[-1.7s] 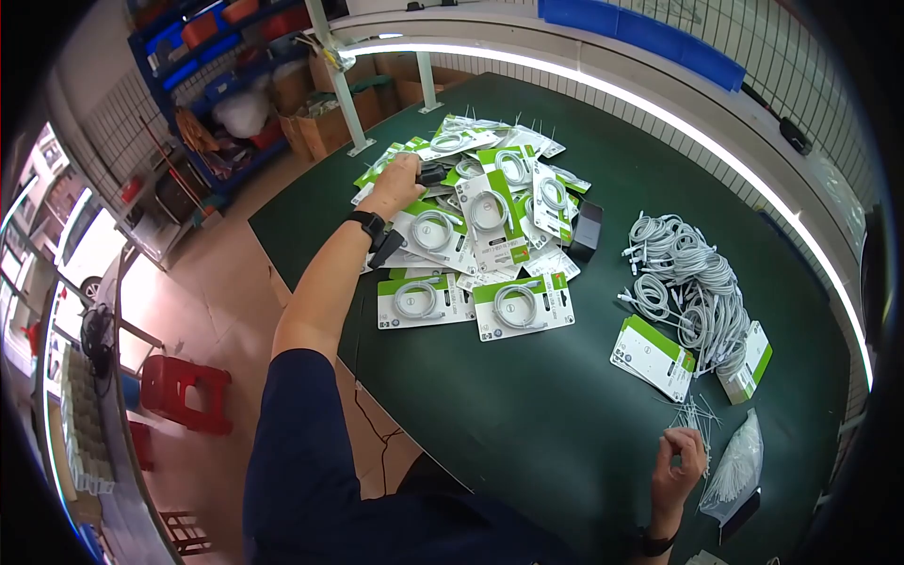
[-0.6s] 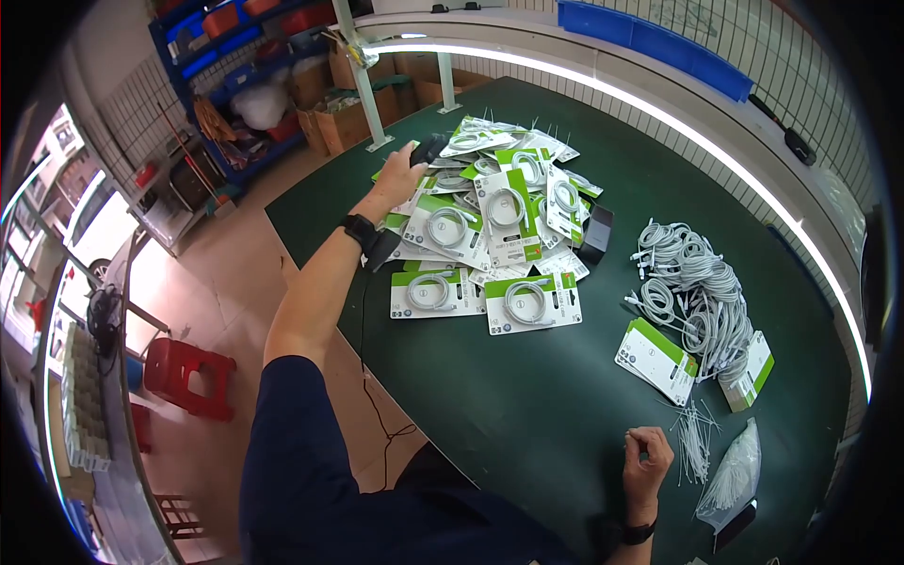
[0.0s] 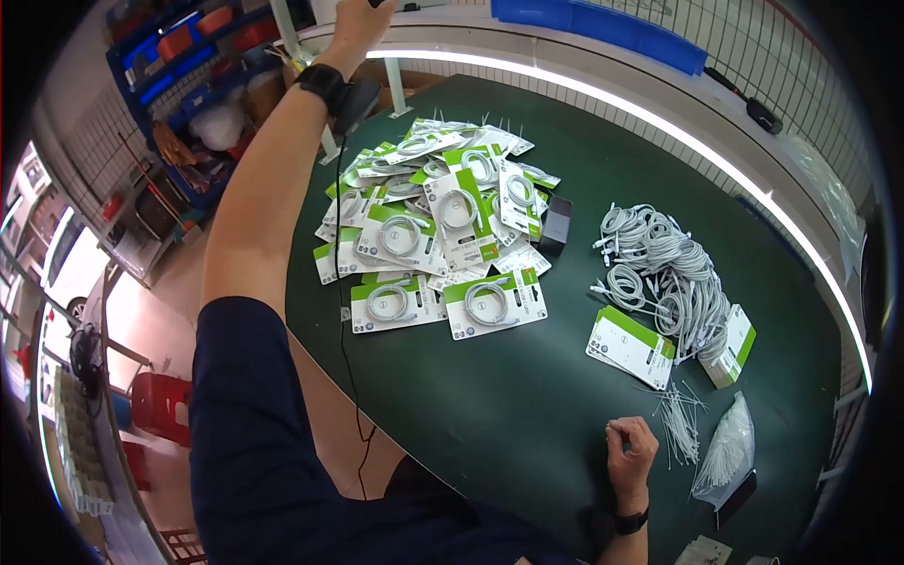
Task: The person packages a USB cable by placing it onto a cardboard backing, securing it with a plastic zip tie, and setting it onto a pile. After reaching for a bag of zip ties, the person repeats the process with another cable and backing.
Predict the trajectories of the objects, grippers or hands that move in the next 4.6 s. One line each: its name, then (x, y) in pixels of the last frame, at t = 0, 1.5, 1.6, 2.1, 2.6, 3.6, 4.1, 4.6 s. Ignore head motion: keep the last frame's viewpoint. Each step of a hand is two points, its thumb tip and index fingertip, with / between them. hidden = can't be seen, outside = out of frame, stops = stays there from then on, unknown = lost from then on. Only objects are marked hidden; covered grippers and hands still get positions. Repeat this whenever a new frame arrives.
coiled white USB cable: (624, 285) (624, 285) (624, 285) (630, 284) (621, 256) (643, 419) (644, 421) (631, 398)
left hand: (393, 2)/(382, 3) (608, 376)/(625, 357) (627, 377)/(643, 358) (627, 306)/(623, 286) (636, 259)/(620, 260) (633, 446)/(654, 430) (629, 438)/(656, 427) (639, 381)/(633, 399)
right hand: (612, 426)/(614, 426) (598, 445)/(604, 441) (602, 446)/(609, 442) (601, 446)/(607, 442) (601, 446)/(605, 444) (672, 428)/(638, 427) (642, 438)/(649, 421) (620, 459)/(637, 436)

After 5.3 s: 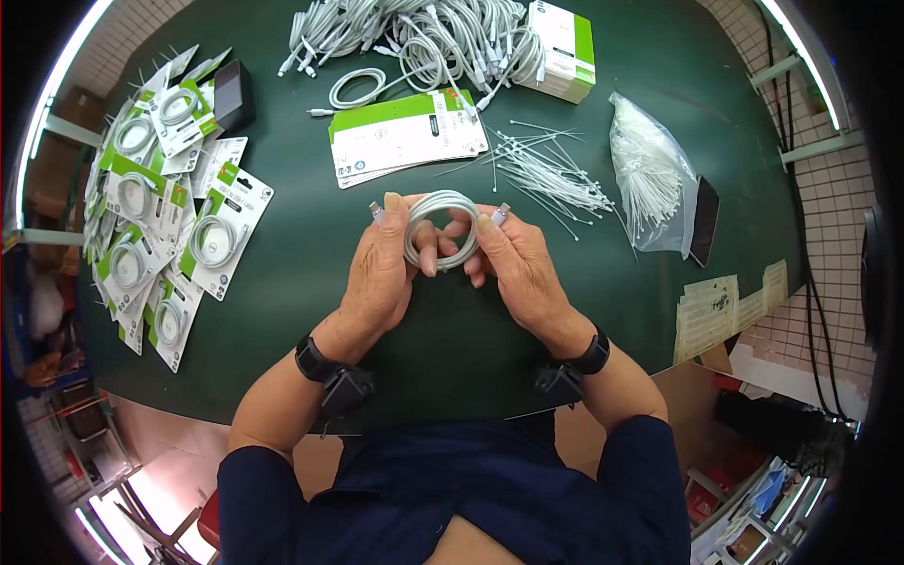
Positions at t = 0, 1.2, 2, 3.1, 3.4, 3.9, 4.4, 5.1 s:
coiled white USB cable: (442, 230) (442, 265) (462, 237) (451, 239) (444, 250) (448, 287) (474, 252) (481, 231)
left hand: (389, 194)/(440, 206) (443, 265)/(448, 228) (440, 228)/(393, 135) (464, 285)/(471, 280) (446, 311)/(455, 306) (451, 326)/(465, 322) (440, 312)/(461, 290) (412, 172)/(407, 94)
right hand: (478, 217)/(446, 213) (455, 254)/(456, 274) (478, 221)/(478, 255) (494, 267)/(492, 192) (481, 298)/(465, 261) (490, 325)/(478, 289) (483, 294)/(475, 267) (489, 277)/(480, 263)

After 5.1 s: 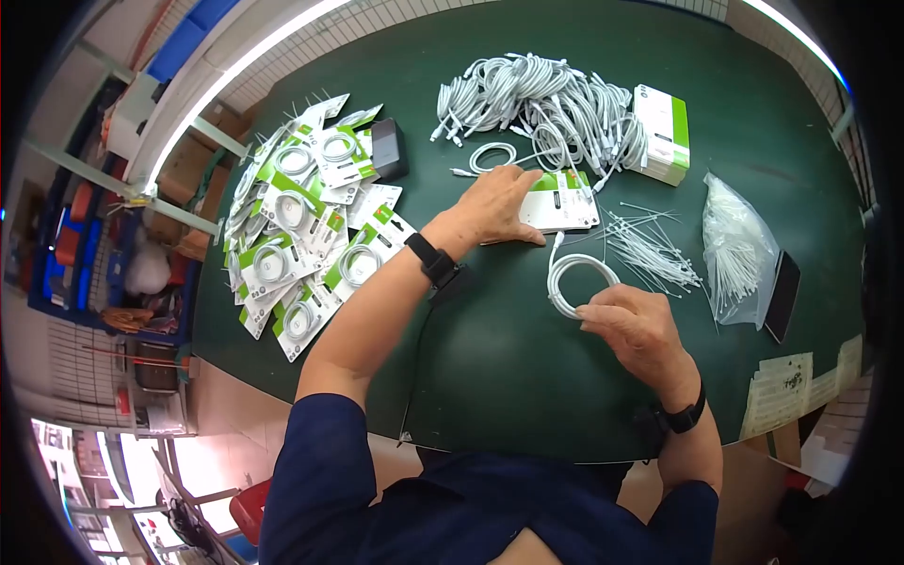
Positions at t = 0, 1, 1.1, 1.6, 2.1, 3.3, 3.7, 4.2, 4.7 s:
coiled white USB cable: (582, 285) (629, 247) (645, 239) (586, 268) (569, 288) (554, 287) (553, 285) (547, 279) (509, 250)
green and white backing card: (544, 202) (535, 180) (531, 219) (571, 312) (540, 321) (555, 298) (555, 296) (548, 281) (519, 251)
left hand: (538, 239)/(538, 173) (497, 195)/(510, 182) (494, 222)/(506, 207) (545, 326)/(553, 311) (530, 327)/(548, 326) (551, 284)/(554, 279) (548, 288)/(550, 282) (543, 280)/(541, 264) (505, 251)/(499, 236)
right hand: (586, 327)/(580, 312) (629, 287)/(634, 274) (638, 282)/(644, 269) (579, 302)/(585, 290) (567, 324)/(573, 313) (563, 331)/(561, 310) (559, 328)/(556, 312) (562, 317)/(560, 306) (648, 281)/(655, 280)

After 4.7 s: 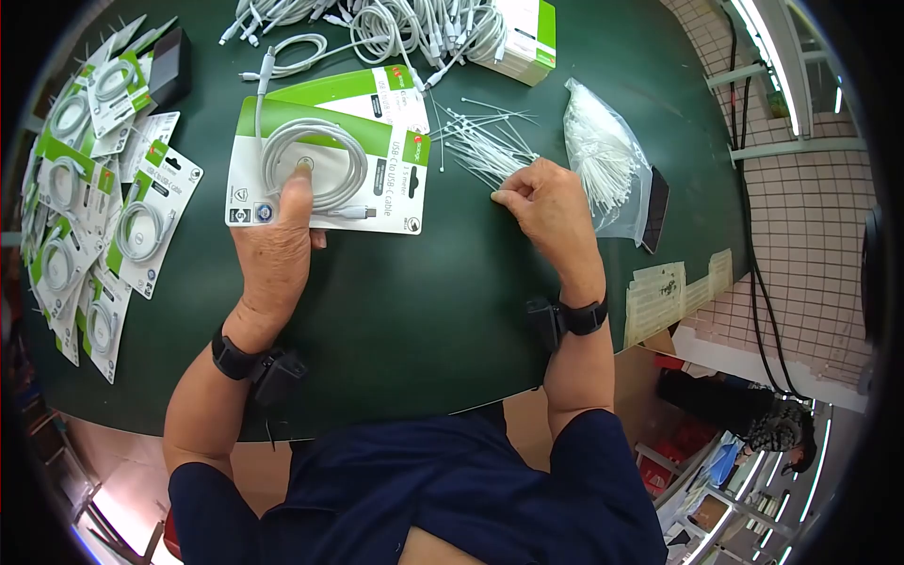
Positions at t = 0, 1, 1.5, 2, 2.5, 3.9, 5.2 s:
coiled white USB cable: (314, 167) (417, 334) (507, 464) (506, 464) (507, 463) (418, 161) (423, 158)
green and white backing card: (328, 167) (419, 300) (450, 365) (442, 372) (443, 372) (431, 154) (431, 153)
white plastic zip tie: (500, 188) (511, 194) (531, 260) (488, 304) (479, 295) hidden (449, 238)
left hand: (308, 169)/(298, 149) (392, 317)/(413, 276) (411, 367)/(453, 347) (420, 376)/(457, 360) (414, 376)/(457, 365) (409, 160)/(404, 148) (416, 174)/(416, 158)
right hand: (504, 191)/(514, 189) (512, 184)/(501, 168) (479, 273)/(486, 255) (446, 319)/(462, 304) (446, 314)/(451, 298) (442, 236)/(439, 232) (439, 216)/(434, 205)

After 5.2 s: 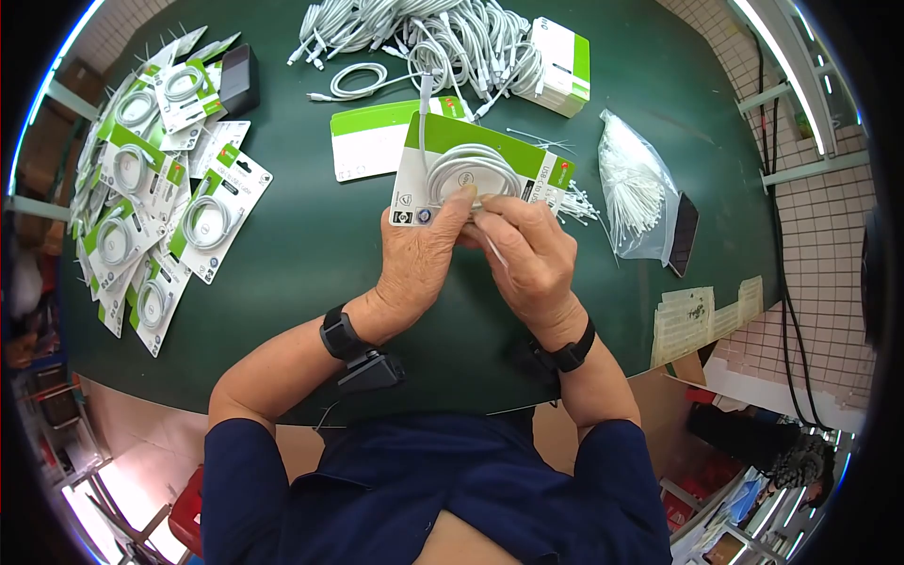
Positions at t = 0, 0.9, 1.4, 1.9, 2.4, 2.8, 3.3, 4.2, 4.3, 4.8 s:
coiled white USB cable: (473, 179) (487, 182) (483, 185) (483, 187) (480, 188) (482, 191) (483, 187) (492, 193) stops
white plastic zip tie: (493, 247) (485, 283) (478, 287) (485, 286) (482, 276) (479, 267) (484, 221) (490, 245) stops
left hand: (468, 192)/(467, 179) (477, 190)/(474, 182) (470, 184)/(462, 158) (470, 187)/(464, 161) (468, 192)/(461, 167) (472, 192)/(474, 182) (467, 200)/(483, 188) (484, 198)/(483, 193) stops
right hand: (485, 229)/(481, 218) (475, 244)/(482, 238) (468, 259)/(475, 255) (464, 261)/(479, 256) unknown

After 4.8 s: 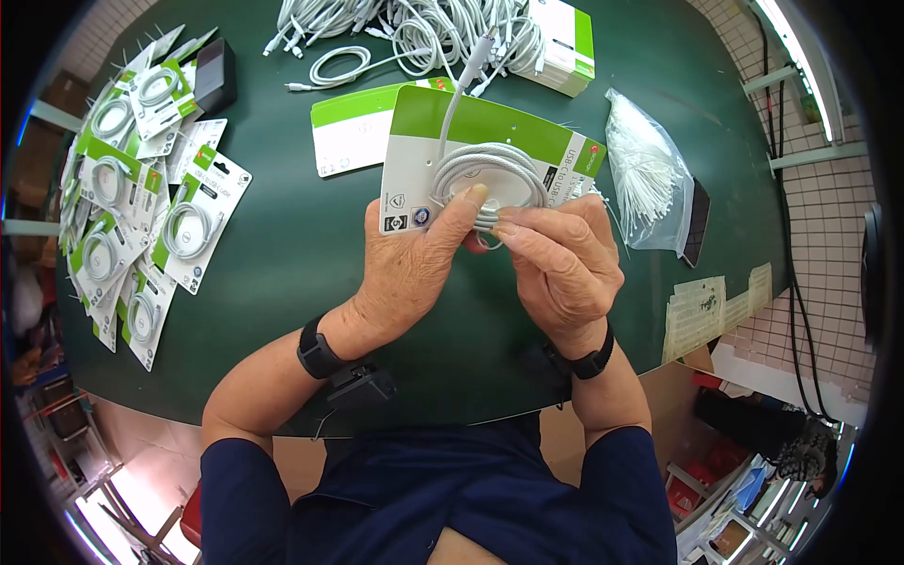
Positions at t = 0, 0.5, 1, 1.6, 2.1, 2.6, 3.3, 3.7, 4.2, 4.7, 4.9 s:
coiled white USB cable: (489, 185) (488, 184) (491, 184) (480, 186) (520, 245) (519, 251) (511, 246) (489, 248) (473, 211) (476, 224) (467, 238)
green and white backing card: (489, 167) (488, 164) (491, 174) (491, 168) (535, 223) (535, 228) (525, 233) (501, 238) (491, 199) (488, 221) (483, 234)
white plastic zip tie: (487, 246) (485, 249) (481, 237) (473, 231) (508, 277) (506, 278) hidden hidden hidden hidden hidden
left hand: (483, 197)/(482, 191) (485, 203)/(482, 194) (484, 211)/(484, 210) (474, 193)/(475, 188) (515, 237)/(514, 209) (512, 246)/(515, 215) (514, 253)/(510, 209) (495, 257)/(501, 221) (478, 221)/(473, 191) (442, 213)/(399, 136) (441, 229)/(440, 136)
right hand: (502, 237)/(505, 225) (496, 232)/(499, 232) (498, 227)/(497, 220) (545, 217)/(560, 214) (580, 240)/(535, 211) (570, 268)/(523, 214) (491, 240)/(505, 206) (523, 196)/(533, 205) (576, 193)/(570, 194) (539, 206)/(533, 186) (522, 218)/(520, 195)

